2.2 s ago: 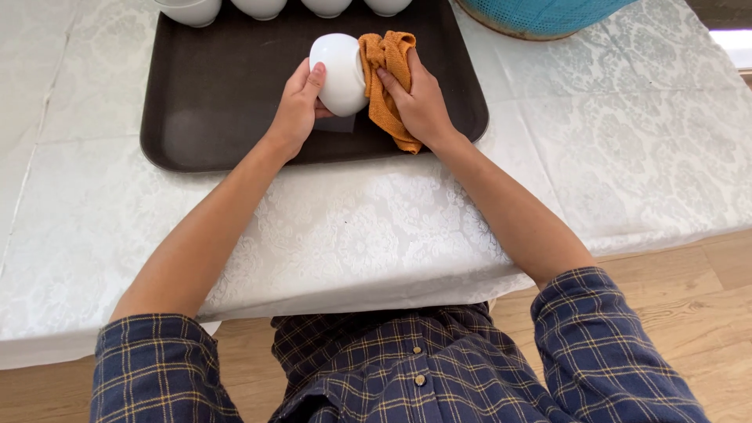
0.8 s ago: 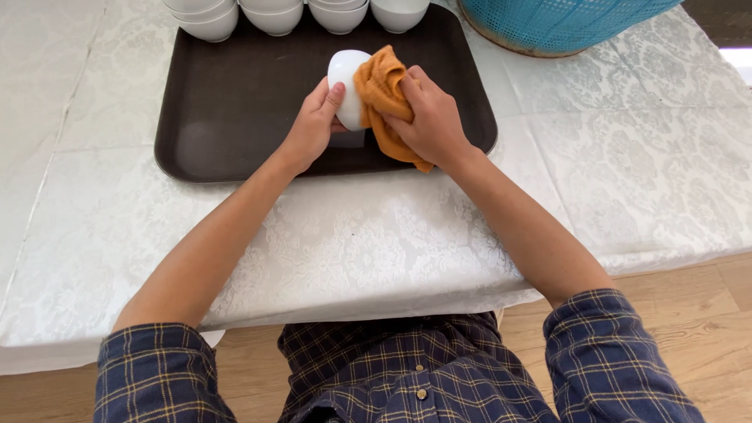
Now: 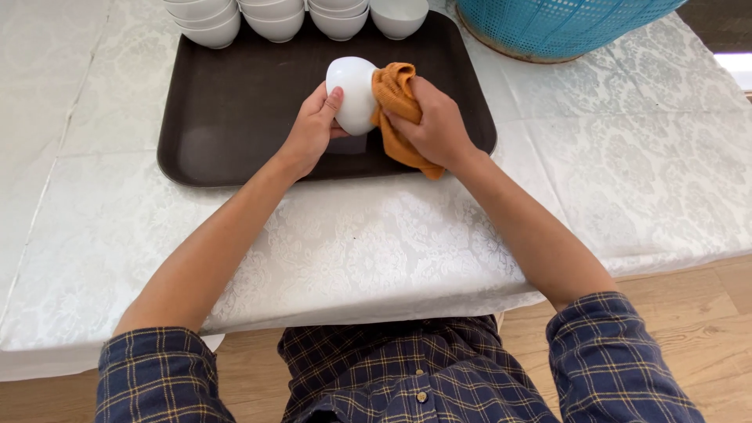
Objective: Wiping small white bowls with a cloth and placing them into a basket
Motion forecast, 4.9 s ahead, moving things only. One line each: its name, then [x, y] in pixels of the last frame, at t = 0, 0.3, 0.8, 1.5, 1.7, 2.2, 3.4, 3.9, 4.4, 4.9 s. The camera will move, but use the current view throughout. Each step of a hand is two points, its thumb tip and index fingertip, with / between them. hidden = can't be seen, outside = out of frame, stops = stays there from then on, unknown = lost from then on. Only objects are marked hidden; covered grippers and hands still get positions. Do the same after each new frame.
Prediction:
small white bowl: [353, 94] [372, 123] [349, 75] [374, 112] [375, 114] [383, 115] [365, 120] [369, 90] [359, 104] [361, 119]
orange cloth: [397, 108] [389, 100] [406, 103] [399, 100] [401, 99] [425, 95] [385, 118] [419, 121] [400, 111] [415, 104]
left hand: [338, 88]/[354, 84] [377, 124]/[367, 134] [319, 66]/[338, 60] [379, 132]/[378, 130] [379, 122]/[364, 127] [375, 151]/[384, 148] [357, 78]/[385, 101] [387, 131]/[364, 54] [378, 132]/[354, 59] [371, 133]/[350, 114]
right hand: [388, 110]/[401, 101] [390, 104]/[401, 91] [394, 95]/[402, 75] [396, 103]/[411, 92] [392, 102]/[412, 93] [415, 81]/[414, 70] [384, 130]/[374, 100] [409, 93]/[388, 86] [369, 122]/[384, 91] [394, 100]/[409, 78]

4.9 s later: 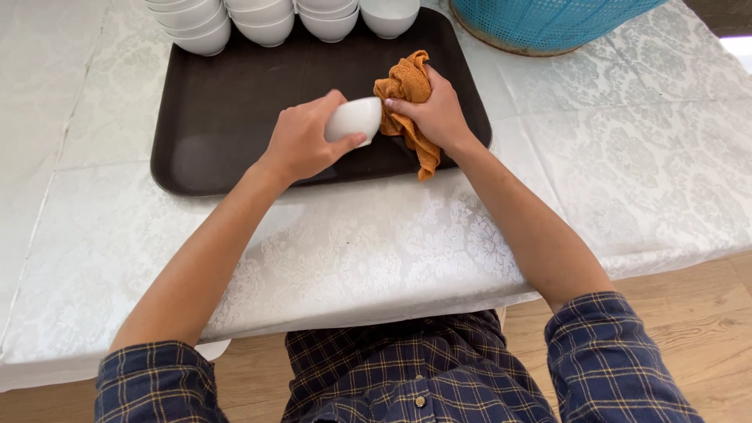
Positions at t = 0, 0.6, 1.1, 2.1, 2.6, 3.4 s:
small white bowl: [353, 121] [355, 77] [366, 74] outside outside outside
left hand: [362, 135]/[341, 116] [373, 108]/[359, 92] [378, 95]/[367, 87] [391, 20]/[400, 12] [403, 26]/[400, 15] [397, 28]/[400, 22]
right hand: [385, 101]/[399, 77] [383, 103]/[399, 75] [402, 85]/[413, 70] [412, 82]/[423, 74] stops

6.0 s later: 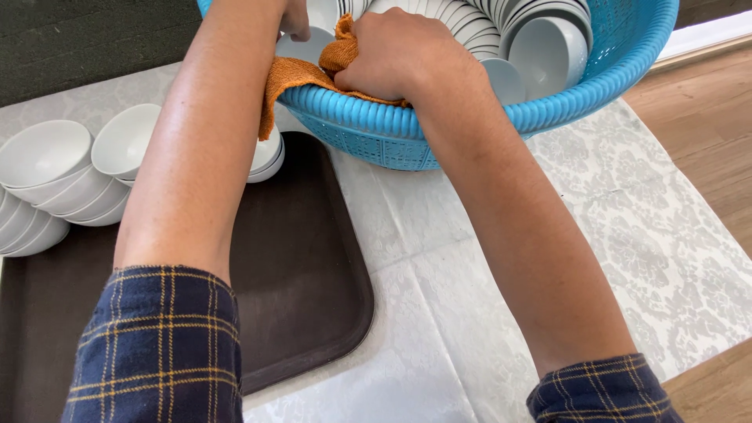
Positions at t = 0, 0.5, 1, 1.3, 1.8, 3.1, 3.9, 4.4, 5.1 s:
orange cloth: [311, 75] [326, 103] [345, 139] [200, 280] [207, 304] [173, 349] [181, 358] [213, 368] [211, 364]
small white bowl: [303, 48] [214, 101] [93, 171] [138, 286] [156, 331] [161, 363] [158, 367] [173, 364] [175, 355]

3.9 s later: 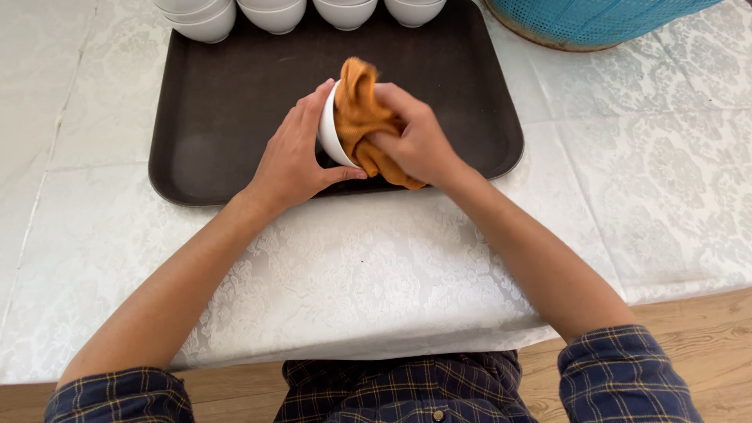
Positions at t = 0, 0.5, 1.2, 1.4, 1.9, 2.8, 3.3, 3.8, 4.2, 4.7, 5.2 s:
orange cloth: [364, 121] [375, 152] [361, 161] [361, 152] [362, 145] [358, 169] [361, 151] [331, 152] [372, 147] [374, 150] [368, 158]
small white bowl: [341, 126] [352, 129] [354, 122] [354, 127] [352, 124] [353, 127] [351, 125] [356, 94] [355, 125] [349, 126] [350, 117]
left hand: [370, 180]/[332, 81] [368, 183]/[345, 92] [358, 180]/[338, 85] [367, 186]/[342, 88] [366, 184]/[338, 83] [349, 178]/[341, 83] [361, 180]/[340, 85] [344, 117]/[348, 97] [371, 184]/[346, 84] [374, 177]/[338, 83] [341, 141]/[341, 89]
right hand: [361, 130]/[357, 103] [365, 154]/[355, 134] [371, 159]/[351, 136] [362, 136]/[347, 129] [364, 154]/[364, 129] [367, 157]/[352, 137] [366, 141]/[366, 122] [355, 127]/[351, 110] [378, 135]/[366, 113] [376, 137]/[378, 109] [369, 120]/[352, 110]

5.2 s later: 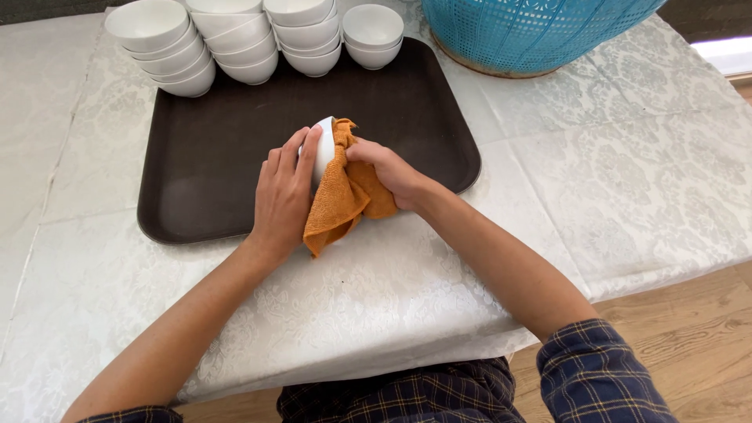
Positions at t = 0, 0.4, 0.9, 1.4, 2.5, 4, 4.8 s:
orange cloth: [344, 188] [344, 194] [353, 142] [372, 115] [365, 140] [351, 163] [373, 150]
small white bowl: [324, 153] [324, 156] [308, 148] [319, 153] [341, 163] [300, 148] [337, 154]
left hand: [319, 175]/[314, 130] [335, 190]/[318, 125] [327, 173]/[297, 158] [314, 154]/[306, 141] [333, 179]/[349, 159] [273, 140]/[289, 128] [339, 187]/[339, 169]
right hand: [341, 154]/[327, 146] [327, 172]/[331, 159] [354, 120]/[370, 100] [365, 133]/[380, 88] [340, 135]/[346, 118] [344, 171]/[347, 154] [368, 137]/[358, 130]

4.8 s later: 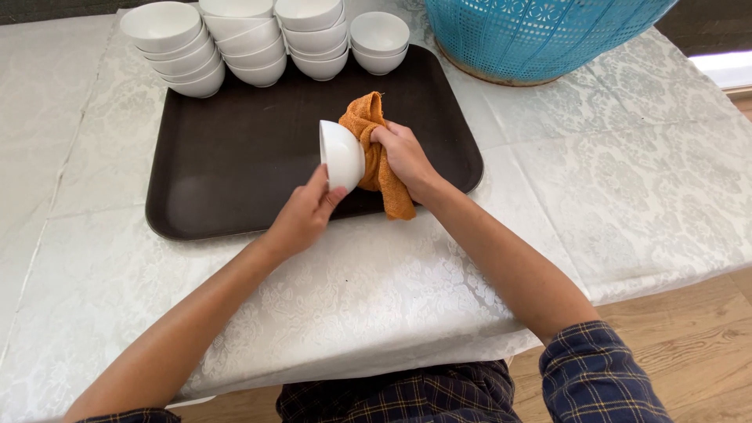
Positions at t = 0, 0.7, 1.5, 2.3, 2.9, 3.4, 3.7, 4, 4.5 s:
orange cloth: [376, 153] [360, 147] [337, 189] [344, 189] [369, 184] [364, 172] [368, 175] [377, 167] [384, 167]
small white bowl: [341, 156] [333, 161] [294, 141] [291, 142] [341, 157] [346, 86] [389, 17] [386, 9] [380, 21]
left hand: [342, 189]/[342, 170] [341, 201]/[344, 194] [294, 160]/[299, 150] [283, 149]/[289, 134] [334, 211]/[337, 211] [353, 137]/[348, 127] [368, 50]/[387, 46] [380, 34]/[388, 23] [378, 52]/[383, 43]
right hand: [371, 140]/[361, 133] [357, 150]/[347, 116] [336, 162]/[333, 132] [344, 165]/[342, 149] [367, 135]/[351, 137] [376, 117]/[366, 127] [374, 125]/[374, 142] [384, 116]/[388, 134] [390, 113]/[395, 131]

